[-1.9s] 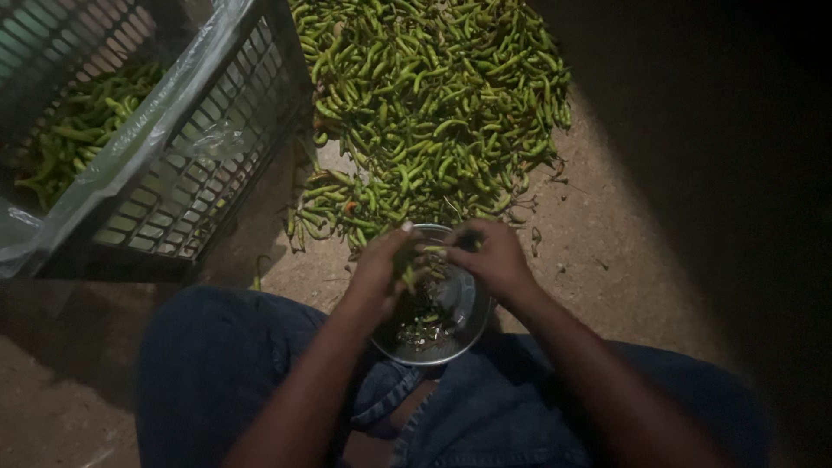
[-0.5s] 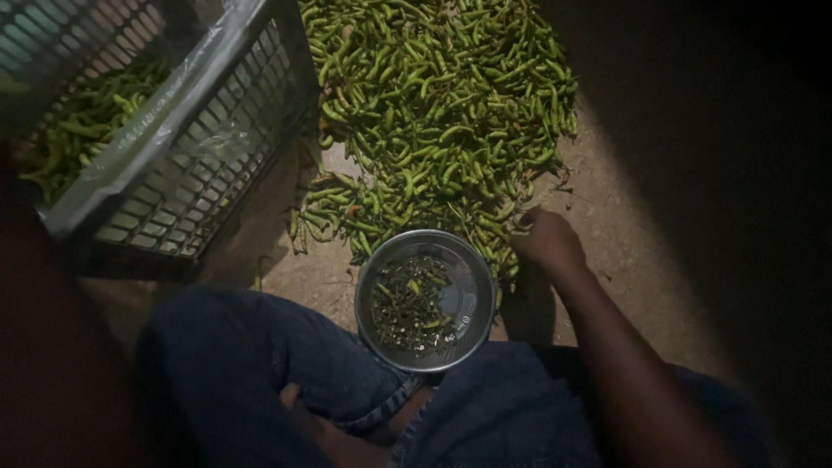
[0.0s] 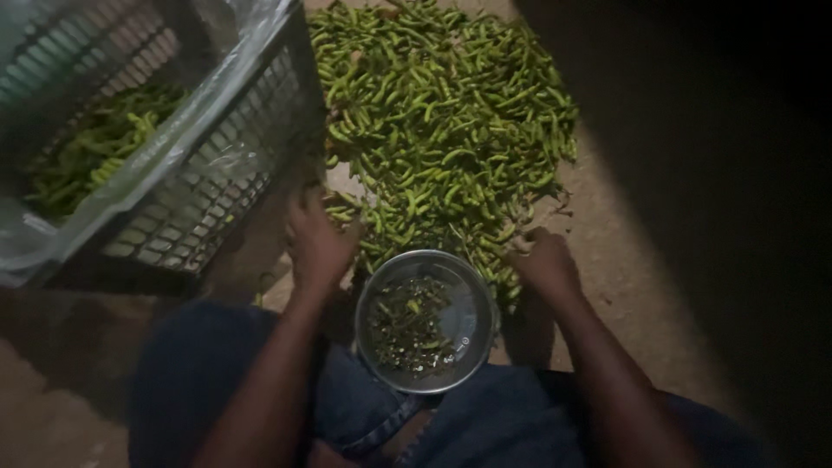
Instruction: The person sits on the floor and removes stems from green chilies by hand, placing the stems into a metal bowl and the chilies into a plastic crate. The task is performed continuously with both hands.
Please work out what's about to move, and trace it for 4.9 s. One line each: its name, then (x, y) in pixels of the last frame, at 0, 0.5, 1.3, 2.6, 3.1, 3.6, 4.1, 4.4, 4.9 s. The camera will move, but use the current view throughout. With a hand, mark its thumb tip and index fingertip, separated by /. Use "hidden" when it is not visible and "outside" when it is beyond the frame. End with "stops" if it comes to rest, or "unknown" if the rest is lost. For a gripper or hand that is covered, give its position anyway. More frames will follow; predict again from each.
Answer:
loose handful of green chilies: (442, 234) (464, 234) (452, 208) (451, 186) hidden hidden hidden hidden hidden
bunch of green chilies: hidden hidden hidden hidden hidden hidden (403, 207) (421, 224) (434, 252)
green chili: hidden hidden hidden (451, 216) (453, 230) (449, 246) hidden hidden hidden
green chili: hidden hidden hidden hidden hidden hidden (441, 250) (453, 229) (459, 220)
left hand: (364, 219)/(322, 181) (431, 209)/(397, 187) (408, 201)/(413, 179) (435, 225)/(439, 208) (445, 233)/(447, 226) (447, 238)/(448, 237) (418, 211)/(421, 206) (437, 217)/(448, 212) (452, 231)/(464, 234)
right hand: (503, 250)/(528, 233) (522, 197)/(505, 228) (513, 180)/(483, 183) (471, 220)/(464, 210) (462, 226)/(463, 225) (474, 219)/(482, 221) (453, 250)/(450, 242) (467, 230)/(467, 218) (479, 206)/(475, 210)

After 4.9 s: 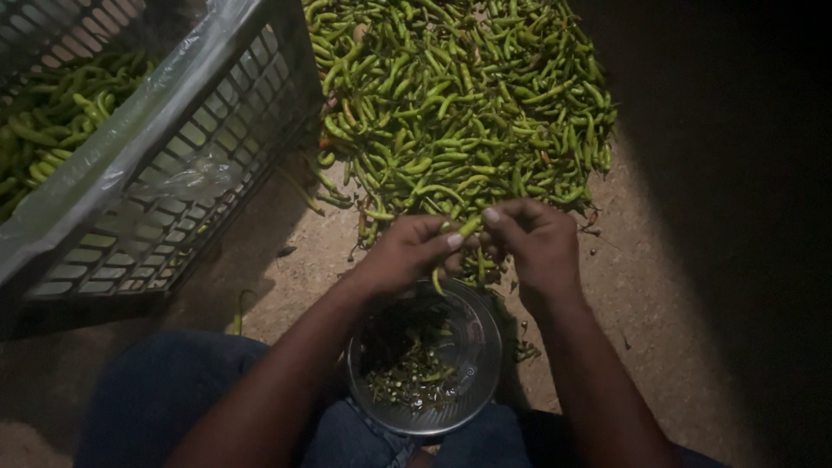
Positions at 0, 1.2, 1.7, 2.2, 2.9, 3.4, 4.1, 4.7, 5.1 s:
bunch of green chilies: (438, 260) (403, 211) (430, 231) (402, 210) (406, 218) (417, 222) (422, 225) (429, 229) (430, 232)
green chili: hidden hidden hidden hidden hidden hidden (456, 229) (446, 265) (450, 240)
left hand: (460, 239)/(472, 241) (444, 224)/(441, 206) (457, 240)/(458, 221) (413, 213)/(414, 196) (422, 215)/(427, 216) (419, 226)/(433, 193) (417, 232)/(436, 201) (461, 237)/(457, 235) (457, 244)/(460, 230)
right hand: (492, 214)/(487, 216) (503, 215)/(499, 204) (478, 234)/(477, 225) (466, 261)/(443, 234) (460, 238)/(457, 214) (468, 241)/(478, 178) (470, 229)/(475, 217) (464, 229)/(460, 225) (481, 215)/(479, 225)

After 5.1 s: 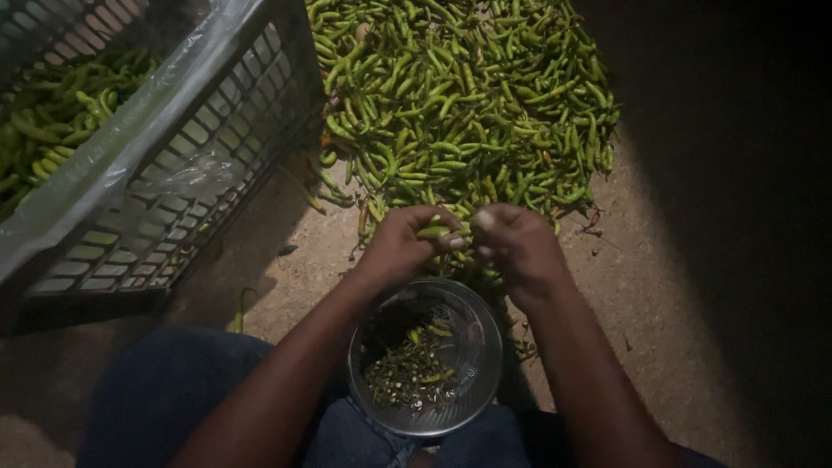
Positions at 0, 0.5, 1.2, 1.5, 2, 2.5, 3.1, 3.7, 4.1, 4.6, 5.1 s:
bunch of green chilies: (432, 231) (385, 202) (404, 211) (406, 211) (389, 204) (395, 214) (423, 224) (419, 229) (413, 228) (406, 220) (422, 220)
yellowish green chili: hidden hidden (456, 219) (465, 220) (450, 212) (406, 243) hidden hidden hidden hidden hidden
left hand: (459, 243)/(462, 229) (424, 197)/(412, 206) (432, 208)/(442, 207) (442, 208)/(437, 221) (422, 196)/(431, 207) (416, 191)/(421, 192) (452, 230)/(452, 226) (455, 241)/(452, 249) (446, 225)/(443, 242) (427, 220)/(432, 204) (446, 236)/(449, 210)
right hand: (483, 215)/(481, 225) (485, 240)/(490, 219) (480, 224)/(473, 214) (491, 216)/(488, 212) (491, 216)/(496, 218) (461, 248)/(464, 253) (464, 234)/(470, 230) (470, 234)/(471, 234) (503, 212)/(506, 215) (530, 253)/(536, 247) (498, 244)/(501, 232)

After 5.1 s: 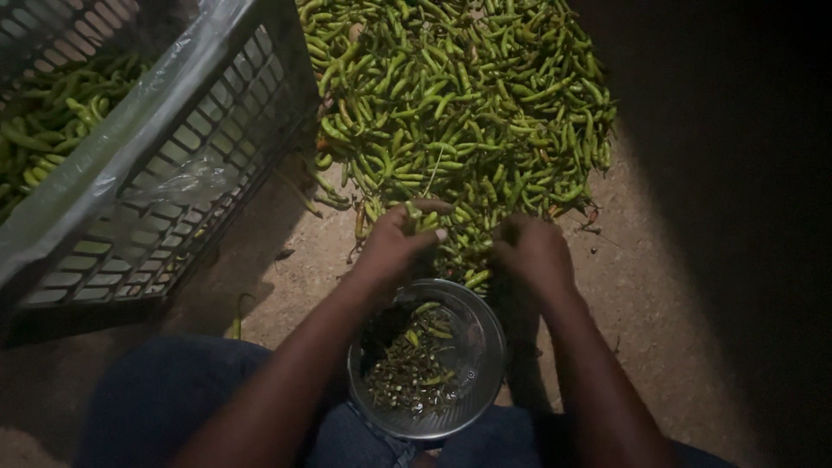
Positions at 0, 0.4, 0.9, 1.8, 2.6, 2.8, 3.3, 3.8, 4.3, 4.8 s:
bunch of green chilies: (420, 221) (428, 228) (397, 206) (424, 233) (426, 241) (427, 243) (432, 239) (421, 220) (415, 214) (410, 205)
green chili: (484, 246) (452, 236) hidden hidden hidden hidden hidden hidden hidden hidden
left hand: (443, 237)/(446, 210) (458, 244)/(454, 219) (425, 211)/(421, 204) (426, 247)/(431, 222) (437, 254)/(441, 231) (429, 252)/(437, 230) (446, 249)/(432, 228) (446, 234)/(437, 219) (439, 215)/(444, 208) (436, 213)/(433, 208)
right hand: (497, 243)/(499, 231) (471, 234)/(473, 231) (475, 238)/(479, 219) (461, 267)/(471, 249) (466, 240)/(468, 236) (462, 244)/(470, 239) (480, 230)/(484, 226) (504, 229)/(507, 188) (476, 240)/(479, 228) (477, 234)/(472, 225)

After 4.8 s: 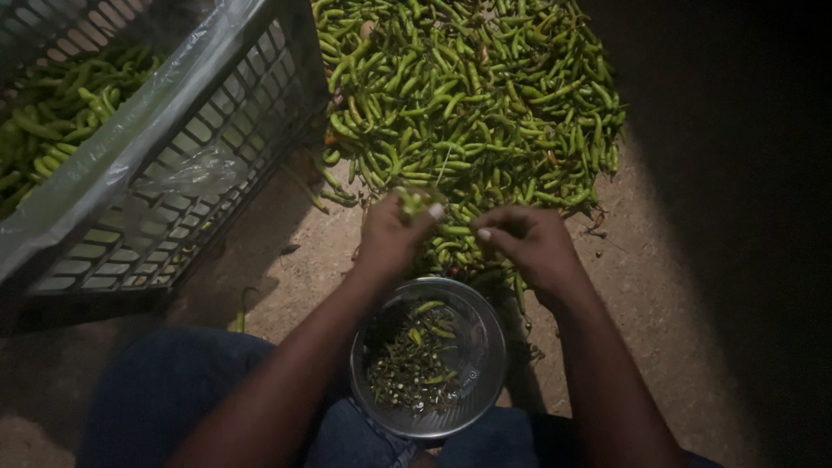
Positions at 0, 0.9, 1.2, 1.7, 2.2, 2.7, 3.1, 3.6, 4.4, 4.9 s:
bunch of green chilies: (415, 204) (449, 237) (432, 220) (427, 217) (443, 229) (435, 219) (410, 210) (416, 212) (438, 226) (423, 211)
green chili: hidden hidden hidden hidden hidden hidden hidden (476, 226) (460, 227) hidden
left hand: (441, 213)/(438, 207) (468, 253)/(465, 247) (457, 228)/(456, 231) (451, 221)/(444, 224) (465, 252)/(456, 237) (460, 238)/(446, 211) (438, 220)/(437, 220) (440, 216)/(442, 211) (461, 247)/(457, 228) (451, 228)/(454, 214)
right hand: (481, 235)/(476, 225) (480, 233)/(479, 230) (504, 233)/(521, 233) (495, 244)/(493, 239) (491, 232)/(487, 231) (507, 272)/(504, 263) (494, 277)/(497, 264) (503, 238)/(489, 221) (527, 218)/(547, 205) (528, 231)/(542, 212)

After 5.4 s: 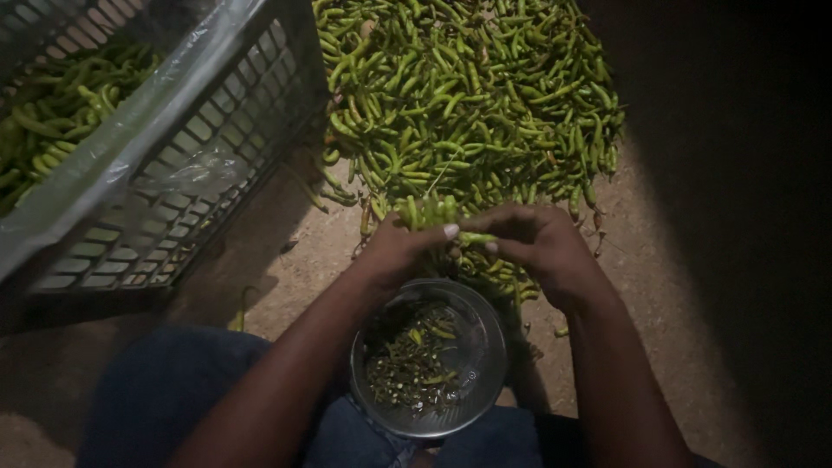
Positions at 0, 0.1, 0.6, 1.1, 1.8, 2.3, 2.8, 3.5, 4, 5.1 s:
bunch of green chilies: (426, 214) (427, 216) (430, 216) (446, 233) (407, 205) (419, 212) (407, 204) (428, 220) (392, 199) (432, 225)
curved green chili: hidden hidden hidden hidden hidden (457, 239) (456, 207) (459, 221) (425, 200) hidden
left hand: (454, 231)/(456, 217) (453, 234)/(454, 217) (455, 240)/(448, 211) (464, 251)/(451, 210) (437, 217)/(431, 214) (444, 228)/(440, 220) (434, 217)/(435, 213) (445, 232)/(437, 222) (416, 211)/(426, 202) (449, 244)/(443, 227)
right hand: (486, 244)/(481, 226) (483, 244)/(480, 225) (496, 230)/(490, 237) (519, 214)/(524, 211) (484, 242)/(492, 229) (459, 250)/(464, 241) (469, 234)/(469, 234) (498, 213)/(504, 230) (487, 233)/(493, 220) (495, 224)/(502, 227)

